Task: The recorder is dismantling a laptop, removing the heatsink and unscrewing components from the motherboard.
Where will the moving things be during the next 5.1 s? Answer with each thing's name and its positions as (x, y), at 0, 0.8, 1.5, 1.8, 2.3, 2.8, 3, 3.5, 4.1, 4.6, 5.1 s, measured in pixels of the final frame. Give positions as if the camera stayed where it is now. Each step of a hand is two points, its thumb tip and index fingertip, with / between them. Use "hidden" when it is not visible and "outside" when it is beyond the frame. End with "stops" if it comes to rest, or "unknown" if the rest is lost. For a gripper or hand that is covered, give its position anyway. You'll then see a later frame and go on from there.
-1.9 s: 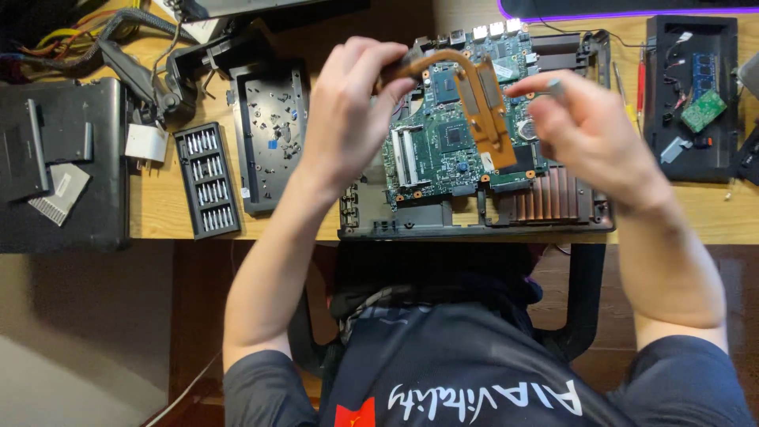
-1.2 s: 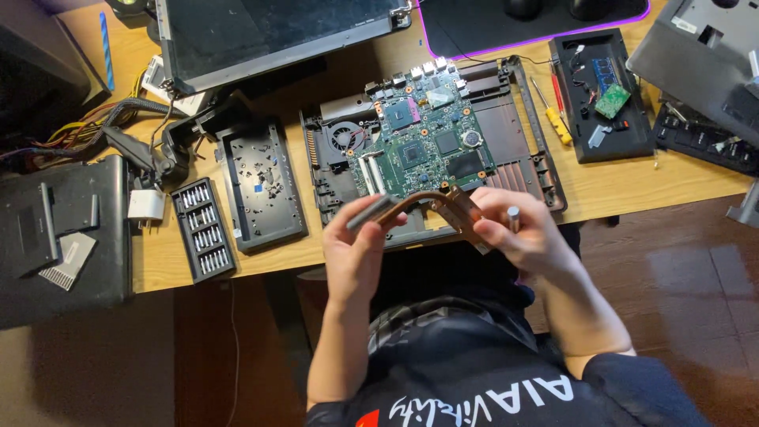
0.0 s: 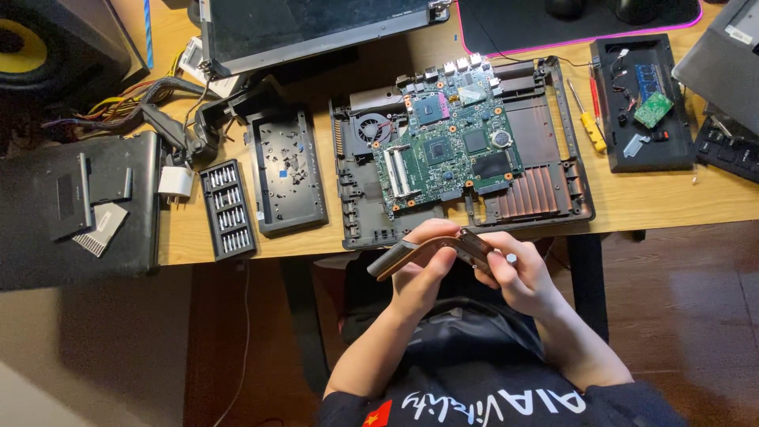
copper heatsink with heat pipe: (434, 244) (419, 243) (424, 244) (422, 249) (425, 251) (435, 231) (449, 197) (461, 202) (371, 178) (119, 213) hidden
silver precision screwdriver: (511, 259) (490, 268) (502, 260) (499, 269) (498, 269) (483, 257) (493, 247) (501, 257) (506, 259) (497, 242) (498, 243)
left hand: (452, 255)/(454, 232) (456, 241)/(459, 238) (456, 249)/(459, 226) (460, 249)/(460, 234) (461, 251)/(462, 238) (444, 234)/(433, 220) (441, 224)/(443, 214) (440, 230)/(441, 212) (353, 210)/(367, 192) (111, 216)/(90, 215) unknown
right hand: (488, 255)/(469, 242) (475, 260)/(463, 241) (480, 257)/(469, 241) (466, 273)/(463, 248) (466, 272)/(463, 252) (452, 263)/(443, 237) (461, 243)/(451, 237) (467, 248)/(458, 234) (479, 257)/(462, 245) (481, 235)/(474, 243) (480, 238)/(470, 242)

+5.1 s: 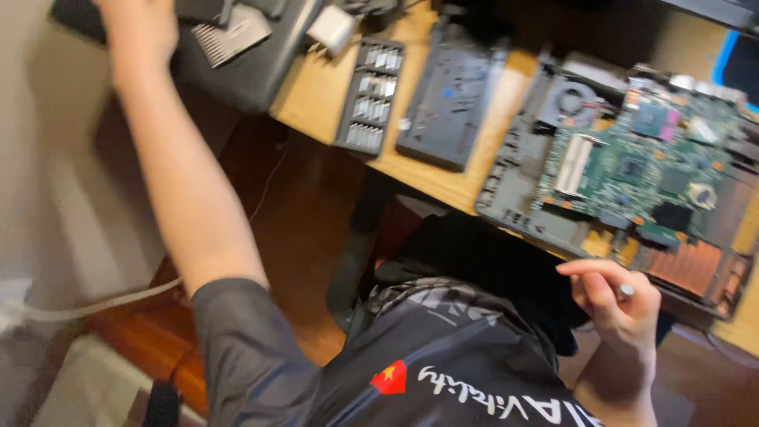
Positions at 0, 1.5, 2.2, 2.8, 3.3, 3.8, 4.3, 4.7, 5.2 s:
silver precision screwdriver: (624, 291) outside (540, 175) (342, 120) (338, 98) (353, 86) stops
right hand: (593, 272)/(572, 267) outside (702, 262)/(727, 256) (555, 245)/(571, 220) (545, 245)/(556, 222) outside outside (757, 220)/outside outside

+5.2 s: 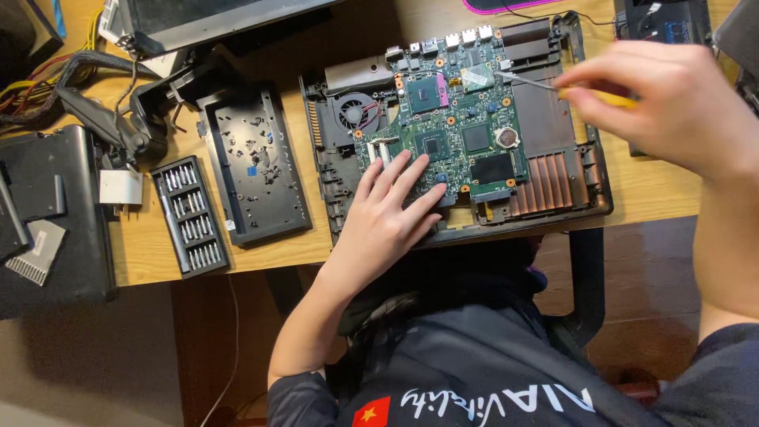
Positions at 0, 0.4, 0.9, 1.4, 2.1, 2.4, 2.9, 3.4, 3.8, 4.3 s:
yellow-handled screwdriver: (593, 95) (525, 82) (500, 74) (521, 46) stops
left hand: (436, 217)/(440, 186) (435, 216)/(442, 186) (438, 215)/(445, 184) (461, 83)/(449, 86) (454, 72)/(451, 74) (453, 71)/(454, 70) (460, 68)/(453, 65) (460, 72)/(452, 65) (460, 78)/(450, 73) (461, 78)/(456, 76)
right hand: (576, 89)/(574, 70) (501, 94)/(502, 80) (501, 87)/(494, 67) (505, 54)/(519, 36) (498, 57)/(517, 70) (498, 55)/(515, 69) stops

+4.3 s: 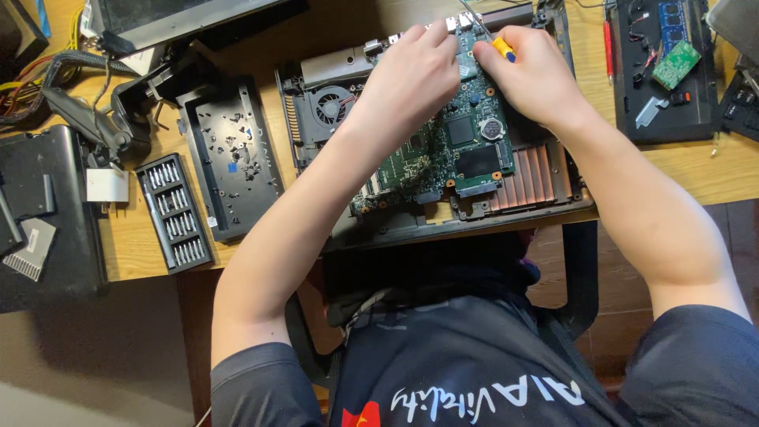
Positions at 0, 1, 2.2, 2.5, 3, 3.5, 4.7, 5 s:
small black component with wire: hidden hidden hidden (278, 98) (284, 88) (275, 91) (291, 82) (272, 69)
left hand: (437, 78)/(432, 76) (438, 81)/(429, 77) (339, 82)/(361, 75) (268, 132)/(271, 139) (209, 96)/(221, 89) (234, 66)/(230, 68) (282, 78)/(276, 76) (277, 74)/(265, 60)

